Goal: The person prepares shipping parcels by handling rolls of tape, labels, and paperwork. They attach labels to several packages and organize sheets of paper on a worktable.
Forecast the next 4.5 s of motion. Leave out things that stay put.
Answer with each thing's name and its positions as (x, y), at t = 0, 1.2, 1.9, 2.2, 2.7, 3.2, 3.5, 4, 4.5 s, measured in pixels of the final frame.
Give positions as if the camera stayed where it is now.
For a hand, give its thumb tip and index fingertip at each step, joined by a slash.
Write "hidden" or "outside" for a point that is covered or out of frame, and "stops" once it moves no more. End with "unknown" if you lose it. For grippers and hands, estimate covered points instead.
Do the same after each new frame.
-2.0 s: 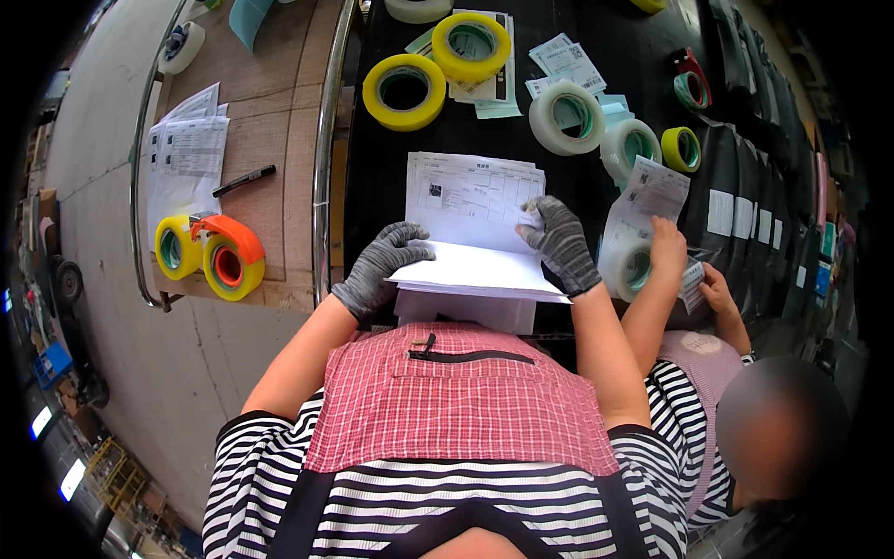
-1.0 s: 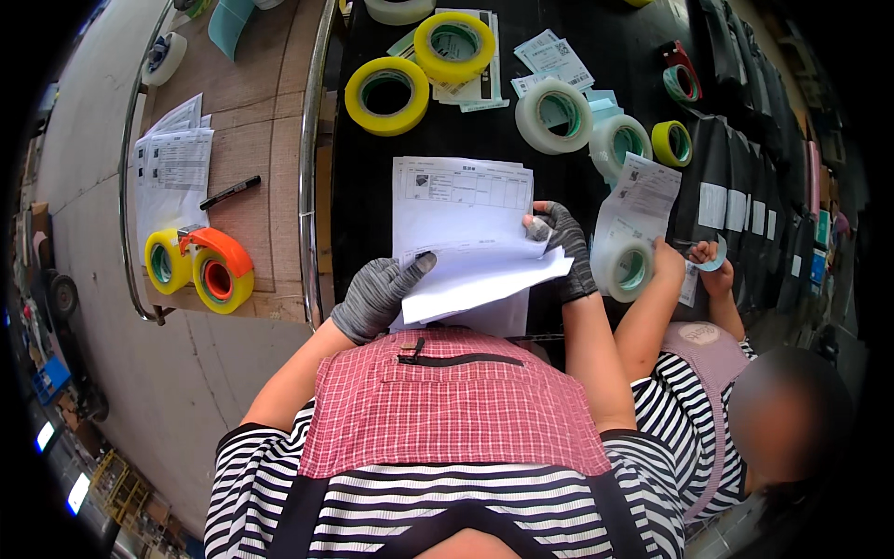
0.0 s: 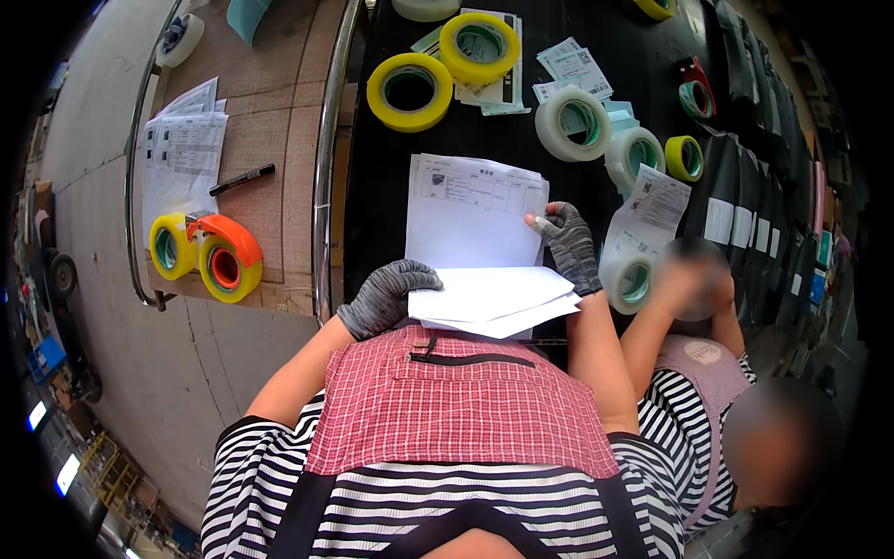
stack of printed white forms: (489, 298) (480, 304) (485, 303) (482, 303) (473, 307) (472, 307) (470, 305) (477, 306) (478, 305)
left hand: (430, 305)/(438, 284) (428, 281)/(431, 275) (429, 282)/(434, 278) (427, 289)/(437, 282) (429, 287)/(433, 283) (424, 291)/(432, 283) (427, 289)/(432, 284) (428, 285)/(434, 281) (427, 294)/(437, 282)
right hand: (528, 220)/(539, 213) (516, 246)/(540, 218) (516, 237)/(532, 230) (519, 239)/(533, 228) (523, 269)/(527, 253) (524, 259)/(524, 229) (518, 256)/(515, 231) (523, 245)/(526, 233) (522, 260)/(523, 248)

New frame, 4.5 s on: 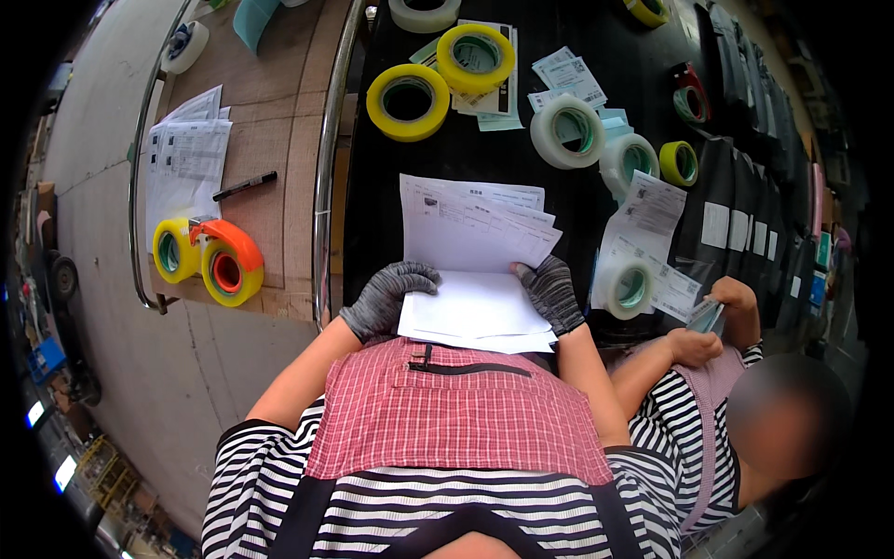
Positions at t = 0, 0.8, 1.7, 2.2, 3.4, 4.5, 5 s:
thin sheaf of printed order sheets: (475, 238) (674, 169) (639, 188) (643, 203) (648, 210) (633, 213) (658, 209)
left hand: (425, 299)/(435, 287) (430, 292)/(435, 280) (428, 289)/(431, 284) (425, 279)/(428, 279) (425, 293)/(435, 286) (425, 281)/(428, 281) (426, 280)/(430, 282)
right hand: (518, 267)/(519, 255) (681, 242)/(697, 240) (665, 237)/(667, 239) (666, 236)/(669, 243) (670, 233)/(673, 240) (669, 243)/(699, 229) (687, 242)/(696, 243)

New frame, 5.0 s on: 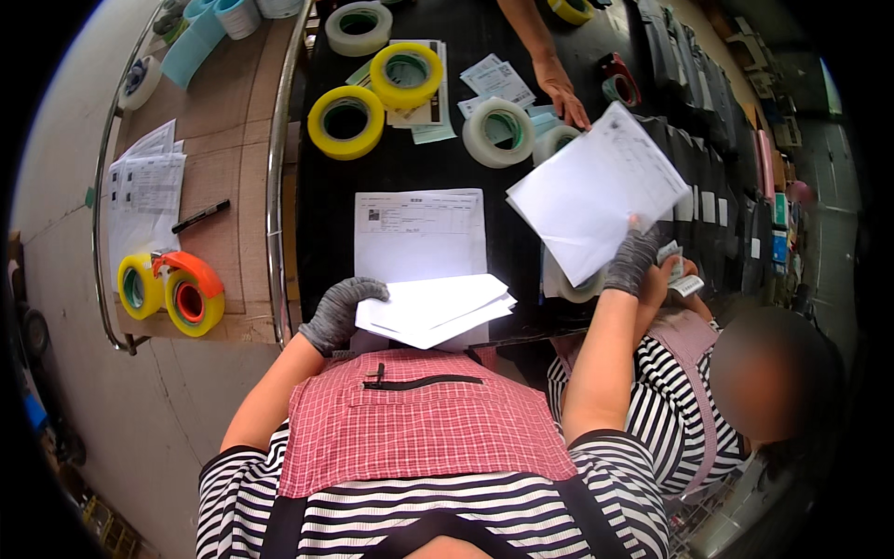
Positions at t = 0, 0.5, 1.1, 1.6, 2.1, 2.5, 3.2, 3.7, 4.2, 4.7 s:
thin sheaf of printed order sheets: (598, 191) (618, 183) (628, 180) (624, 162) (624, 164) (626, 164) (640, 218) (674, 321) (613, 411) (611, 402)
left hand: (379, 291)/(384, 292) (386, 296)/(390, 293) (385, 294)/(389, 292) (389, 299)/(391, 295) (389, 305)/(391, 299) (389, 304)/(390, 297) (385, 308)/(391, 298) (386, 309)/(389, 296) (371, 307)/(389, 301) (377, 297)/(388, 288)
right hand: (632, 216)/(642, 216) (643, 225)/(654, 225) (647, 221)/(654, 219) (650, 212)/(667, 202) (650, 214)/(662, 203) (652, 212)/(663, 205) (674, 279)/(685, 264) (687, 375)/(696, 357) (615, 340)/(634, 321) (586, 304)/(590, 286)

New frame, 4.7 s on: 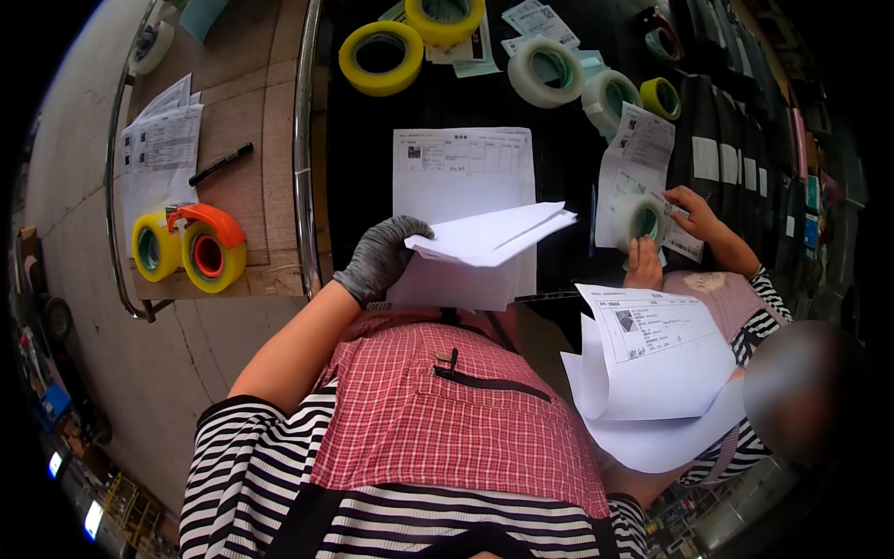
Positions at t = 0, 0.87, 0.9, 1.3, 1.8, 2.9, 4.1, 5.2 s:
clear packing tape roll: (546, 73) (546, 73) (546, 73) (546, 73) (546, 73) (546, 73) (546, 73) (581, 81)
stack of printed white forms: (486, 235) (420, 191) (420, 191) hidden hidden hidden hidden hidden
thin sheaf of printed order sheets: (654, 370) (498, 209) (493, 209) (494, 221) (514, 236) (516, 236) (471, 224) (476, 214)
left hand: (417, 244)/(428, 233) (419, 193)/(420, 186) (419, 191)/(422, 187) (421, 201)/(425, 204) (419, 203)/(422, 207) (414, 202)/(415, 203) (428, 204)/(424, 205) (423, 218)/(421, 210)
right hand: (633, 263)/(639, 244) (536, 220)/(539, 210) (536, 220)/(538, 209) (546, 226)/(550, 216) (588, 258)/(609, 243) (585, 255)/(601, 242) (518, 222)/(527, 212) (570, 123)/(583, 104)

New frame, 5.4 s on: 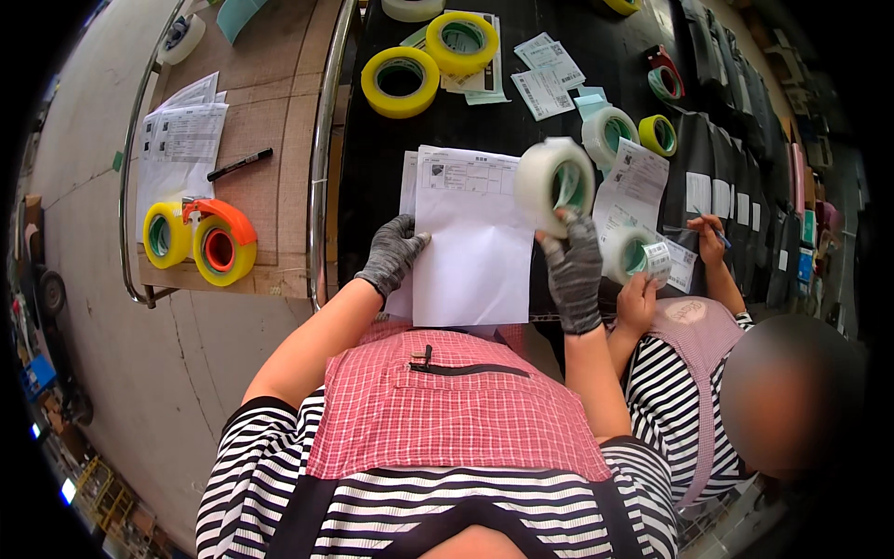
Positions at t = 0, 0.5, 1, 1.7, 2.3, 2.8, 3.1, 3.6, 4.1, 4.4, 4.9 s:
clear packing tape roll: (555, 187) (474, 268) stops
left hand: (428, 237)/(426, 225) (426, 232)/(422, 217) (415, 224)/(414, 192) (419, 228)/(422, 206) (445, 237)/(443, 214) (428, 223)/(422, 208) (438, 236)/(439, 224) (439, 249)/(450, 244) (438, 249)/(450, 243) (420, 210)/(417, 202) (420, 210)/(415, 207)
right hand: (545, 234)/(558, 212) (481, 309)/(477, 285) (524, 226)/(542, 206) (526, 220)/(534, 214) (529, 226)/(529, 223) (526, 214)/(540, 197) (530, 210)/(537, 203) stops

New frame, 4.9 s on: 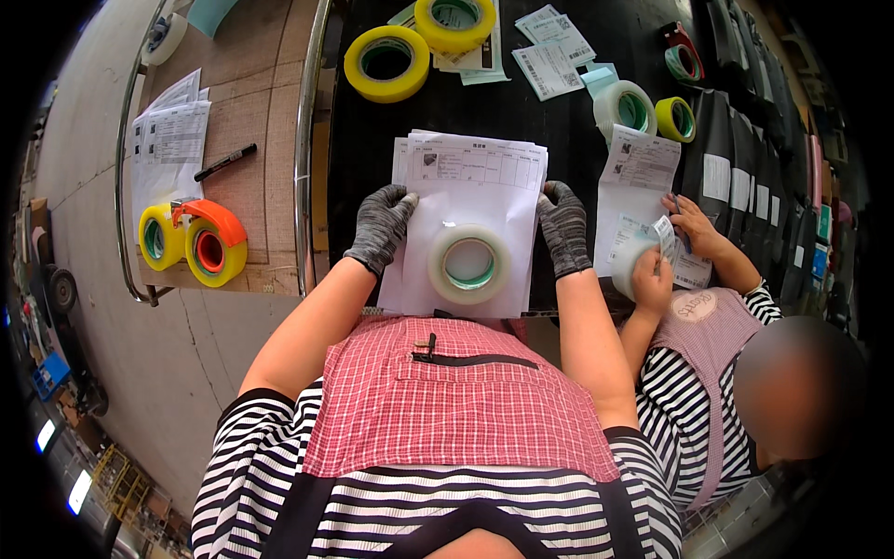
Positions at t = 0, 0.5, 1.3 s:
left hand: (416, 199)/(411, 195) (422, 210)/(409, 184) (414, 242)/(419, 206)
right hand: (535, 194)/(541, 189) (537, 191)/(542, 184) (507, 250)/(519, 240)

